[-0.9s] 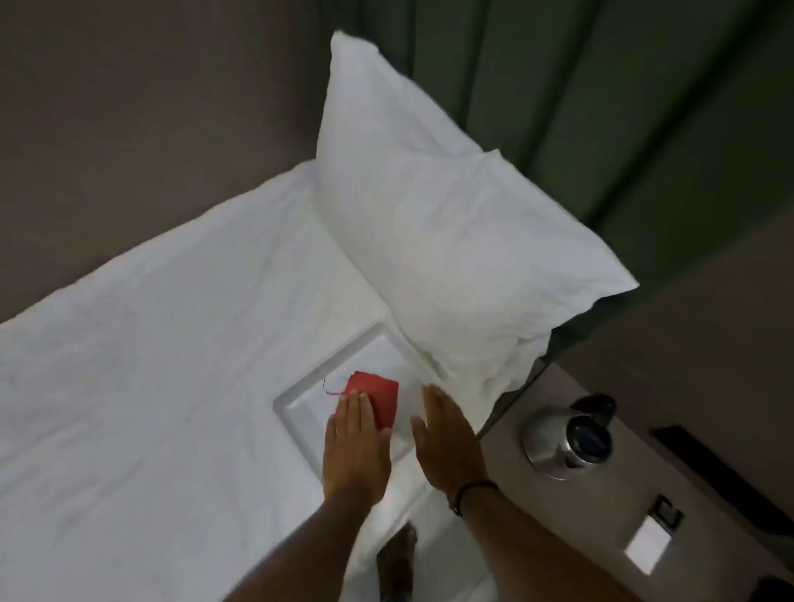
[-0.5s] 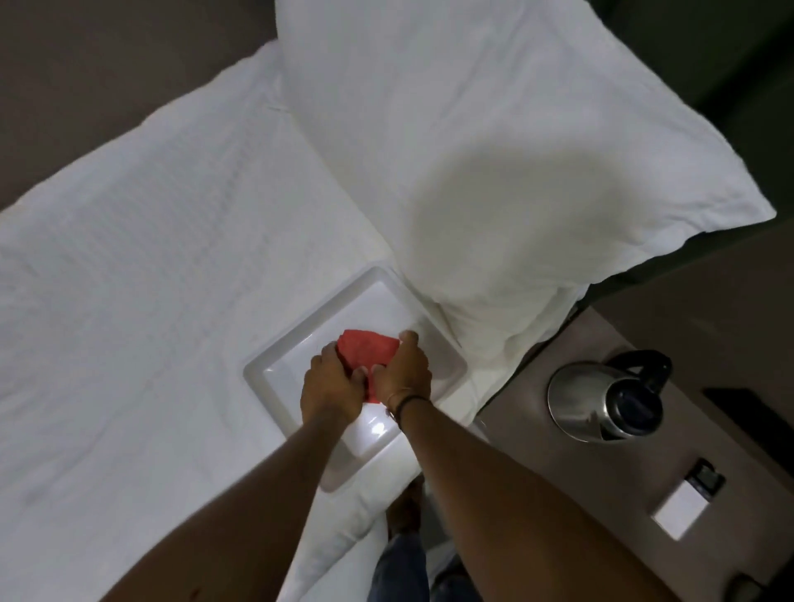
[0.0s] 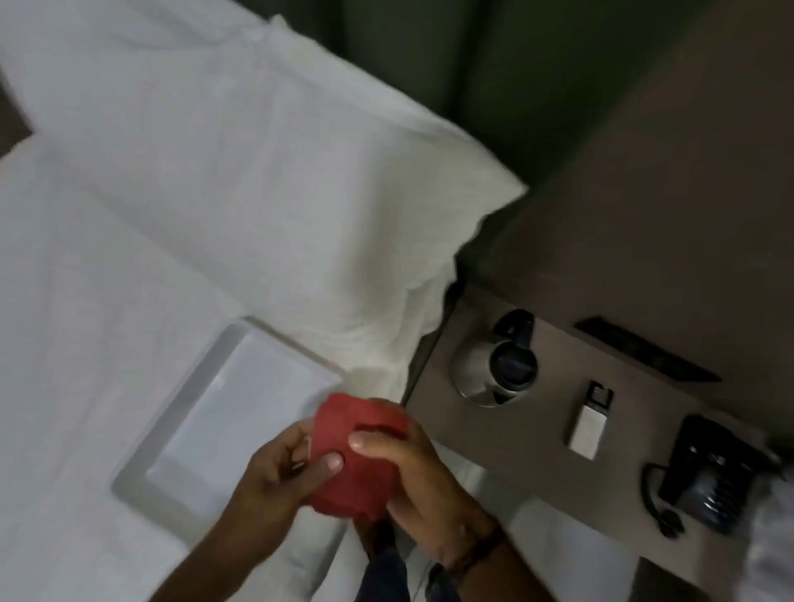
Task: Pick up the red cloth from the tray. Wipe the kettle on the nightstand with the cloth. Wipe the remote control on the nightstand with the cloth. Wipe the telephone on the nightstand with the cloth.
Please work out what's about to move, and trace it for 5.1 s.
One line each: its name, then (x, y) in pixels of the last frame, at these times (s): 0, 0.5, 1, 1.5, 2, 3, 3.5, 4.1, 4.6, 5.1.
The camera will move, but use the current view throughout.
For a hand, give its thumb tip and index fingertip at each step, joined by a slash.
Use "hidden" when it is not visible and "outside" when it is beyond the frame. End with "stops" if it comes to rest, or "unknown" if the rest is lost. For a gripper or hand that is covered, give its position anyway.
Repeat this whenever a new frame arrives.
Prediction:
red cloth: (357, 456) (625, 468) (540, 387) (538, 388) (529, 402) (608, 396) (633, 396) (619, 441) outside (712, 492)
left hand: (336, 463)/(341, 428) (562, 417)/(541, 354) (509, 395)/(524, 345) (508, 398)/(521, 346) (506, 405)/(525, 343) (586, 458)/(573, 415) (591, 457)/(570, 414) (588, 457)/(566, 418) (715, 532)/(682, 447) (694, 494)/(683, 451)
right hand: (340, 445)/(348, 408) (646, 460)/(631, 442) (541, 379)/(539, 360) (536, 382)/(535, 362) (538, 388)/(521, 382) (579, 409)/(599, 377) (618, 405)/(628, 380) (610, 442)/(604, 423) (787, 461)/(793, 444) (679, 500)/(701, 471)

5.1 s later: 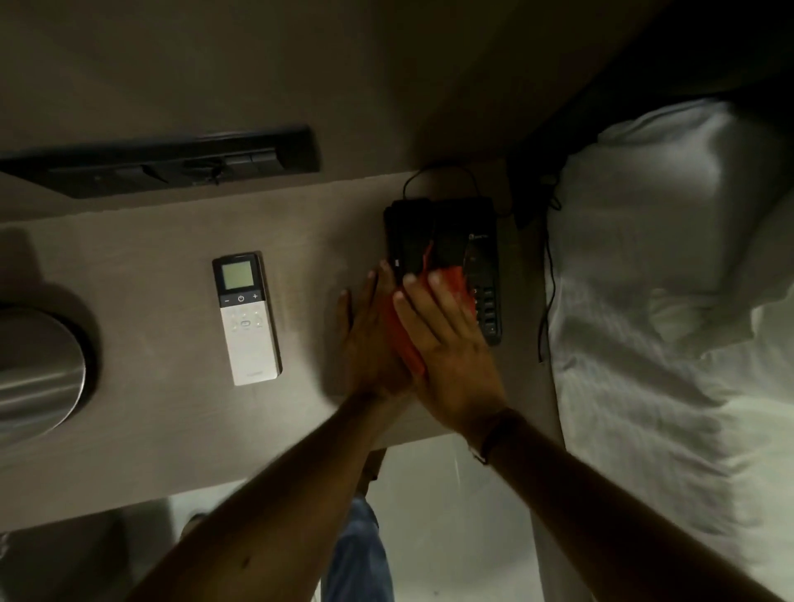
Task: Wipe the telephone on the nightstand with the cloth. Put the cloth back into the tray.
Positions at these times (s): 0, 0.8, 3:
red cloth: (428, 313) (467, 218) outside
left hand: (431, 318)/(393, 269) (462, 351)/(380, 269) outside
right hand: (402, 350)/(404, 291) (454, 231)/(462, 182) outside

